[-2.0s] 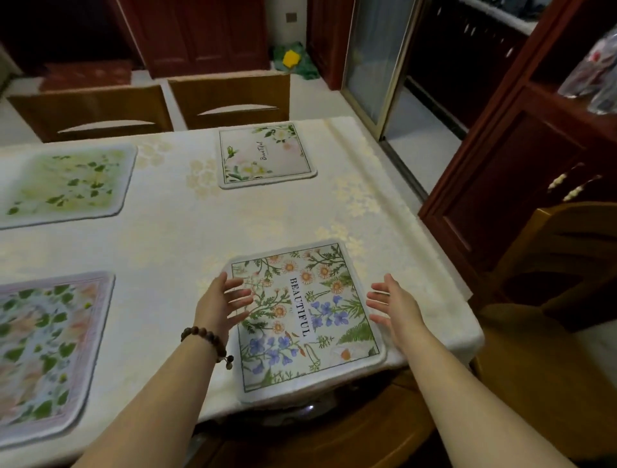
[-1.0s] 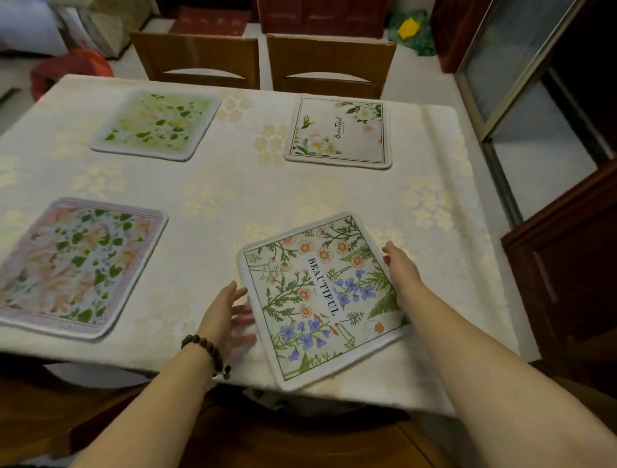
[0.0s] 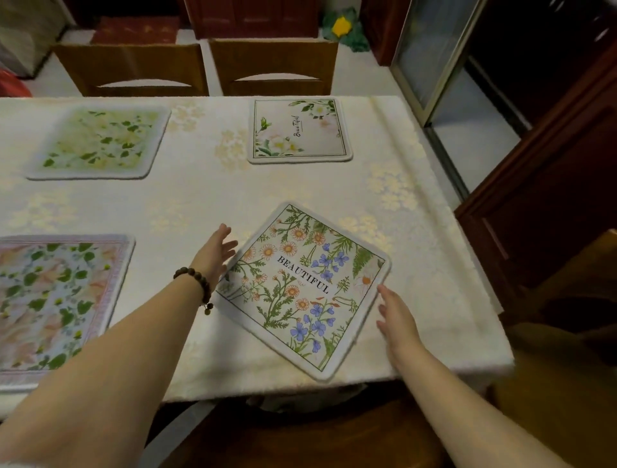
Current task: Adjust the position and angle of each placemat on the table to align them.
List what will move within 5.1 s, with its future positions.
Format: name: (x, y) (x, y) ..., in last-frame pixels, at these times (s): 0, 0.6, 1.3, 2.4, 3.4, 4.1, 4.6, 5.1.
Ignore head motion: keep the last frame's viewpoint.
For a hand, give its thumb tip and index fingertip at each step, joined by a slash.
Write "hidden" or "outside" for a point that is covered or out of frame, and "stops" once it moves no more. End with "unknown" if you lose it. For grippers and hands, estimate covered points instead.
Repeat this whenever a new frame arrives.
left hand: (224, 223)/(232, 231) (221, 242)/(231, 258) (225, 275)/(233, 278) outside/(15, 413) outside outside outside outside
right hand: (379, 288)/(369, 291) (372, 274)/(361, 276) (387, 273)/(373, 277) (209, 279)/(197, 282) outside (7, 288)/(10, 291) (84, 305)/(86, 307) (84, 309)/(65, 319)

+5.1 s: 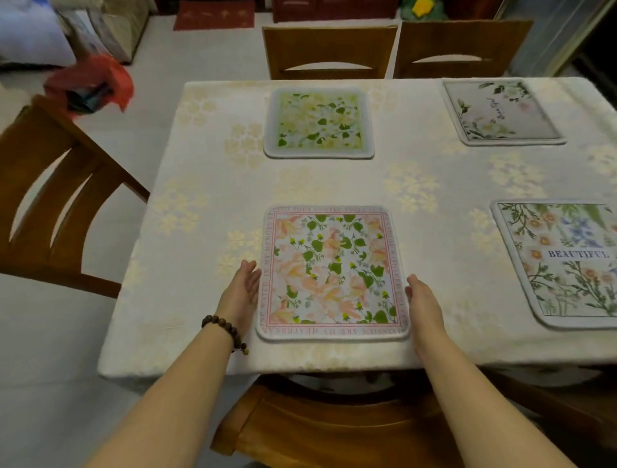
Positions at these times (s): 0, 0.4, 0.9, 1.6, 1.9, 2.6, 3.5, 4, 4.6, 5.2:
pink floral placemat: (331, 270) (323, 262) (324, 263) (324, 265) (329, 267) (334, 268) (335, 272) (333, 265) (334, 262) (334, 254)
left hand: (248, 261)/(257, 263) (241, 271)/(254, 276) (226, 249)/(245, 255) (259, 214)/(262, 224) (256, 235)/(259, 245) (252, 278)/(261, 285) (259, 279)/(256, 276) (259, 270)/(259, 271) (240, 270)/(244, 266) (53, 392)/(75, 371)
right hand: (412, 277)/(401, 285) (402, 236)/(391, 249) (407, 230)/(395, 235) (374, 292)/(374, 286) (390, 282)/(385, 277) (400, 253)/(385, 259) (411, 283)/(399, 283) (407, 272)/(395, 269) (401, 260)/(397, 252) (210, 275)/(204, 272)

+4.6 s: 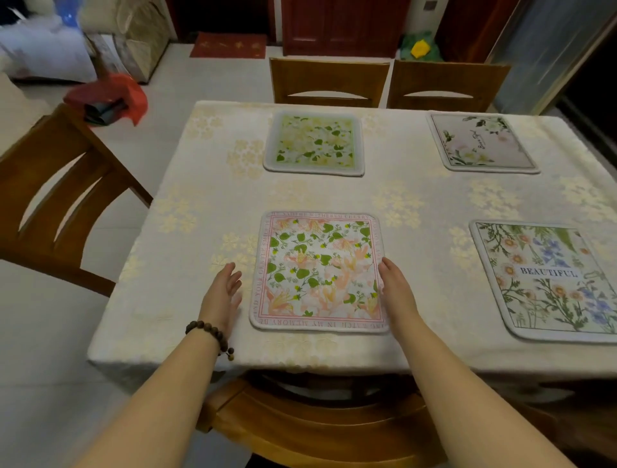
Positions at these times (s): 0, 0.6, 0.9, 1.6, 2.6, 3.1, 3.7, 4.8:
left hand: (231, 266)/(235, 264) (46, 362)/(67, 349) outside outside outside outside (34, 47)/(49, 55) (223, 11)/(230, 19)
right hand: (379, 264)/(377, 259) (202, 266)/(197, 265) (50, 326)/(60, 330) outside outside outside (92, 63)/(99, 69) (238, 38)/(241, 43)

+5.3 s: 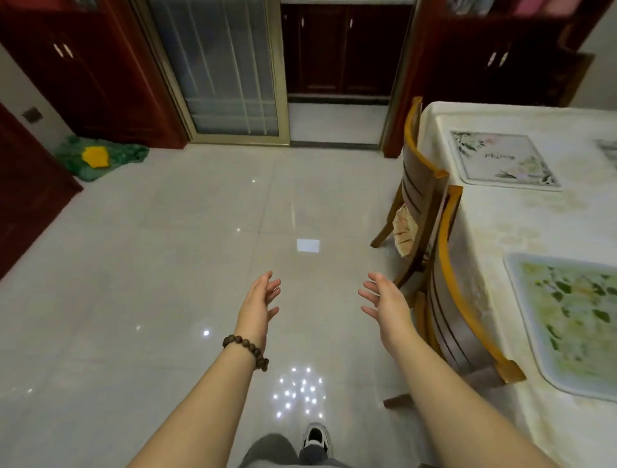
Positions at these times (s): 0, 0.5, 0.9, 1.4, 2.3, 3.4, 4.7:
green and yellow floral placemat: (574, 323) (574, 323) (574, 323) (574, 323) (589, 318) (581, 316) (549, 252)
left hand: (266, 278)/(274, 273) (375, 168)/(384, 172) (481, 131)/(492, 139) (597, 210)/(604, 224) (578, 239)/(567, 249) (564, 241)/(562, 254) (490, 130)/(494, 136)
right hand: (376, 277)/(367, 275) (461, 199)/(449, 199) (565, 211)/(555, 209) outside outside/(608, 386) outside/(615, 389) (581, 199)/(571, 205)

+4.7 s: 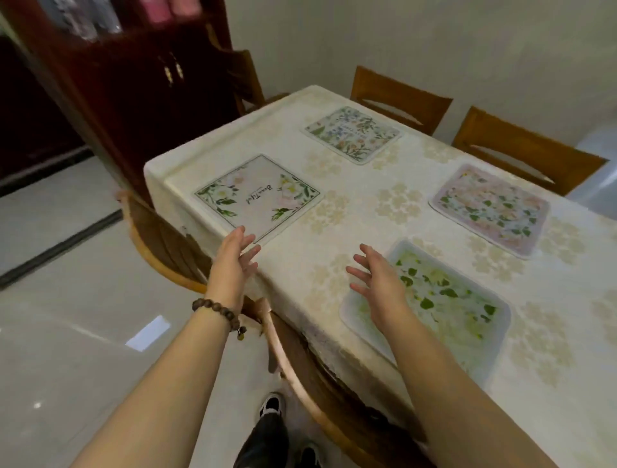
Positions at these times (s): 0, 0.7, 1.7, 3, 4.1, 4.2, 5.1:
white rose placemat with cursive Beautiful text: (258, 195) (258, 195) (258, 195) (258, 195) (260, 191) (260, 189) (256, 181)
left hand: (237, 230)/(245, 226) outside outside (195, 130)/(207, 139) (207, 159)/(216, 170) (207, 161)/(216, 171) (227, 132)/(235, 142)
right hand: (365, 248)/(358, 246) (89, 273)/(88, 274) (41, 231)/(46, 235) (245, 174)/(250, 178) (281, 212)/(293, 221) (287, 204)/(298, 213) (250, 184)/(265, 190)

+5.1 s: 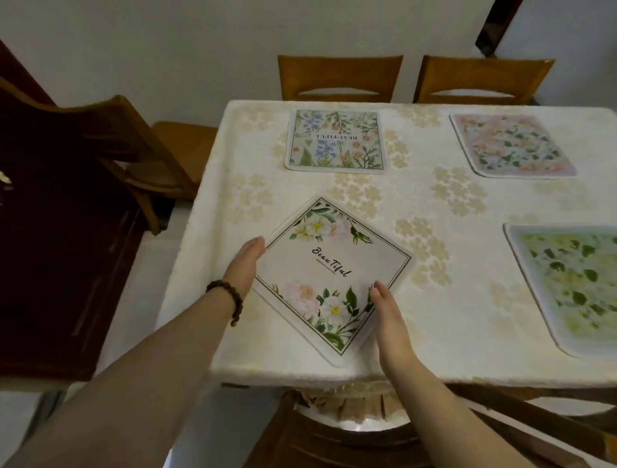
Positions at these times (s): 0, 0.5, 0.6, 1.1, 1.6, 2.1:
white rose placemat with cursive Beautiful text: (330, 269) (331, 272) (334, 273) (345, 274) (341, 273) (339, 274)
left hand: (260, 237)/(263, 238) (257, 246)/(255, 246) (258, 256)/(256, 255) (275, 290)/(272, 292) (272, 290)/(267, 288) (267, 292)/(264, 292)
right hand: (374, 289)/(376, 278) (376, 307)/(378, 295) (386, 302)/(385, 291) (416, 277)/(403, 276) (415, 302)/(406, 295) (415, 303)/(409, 296)

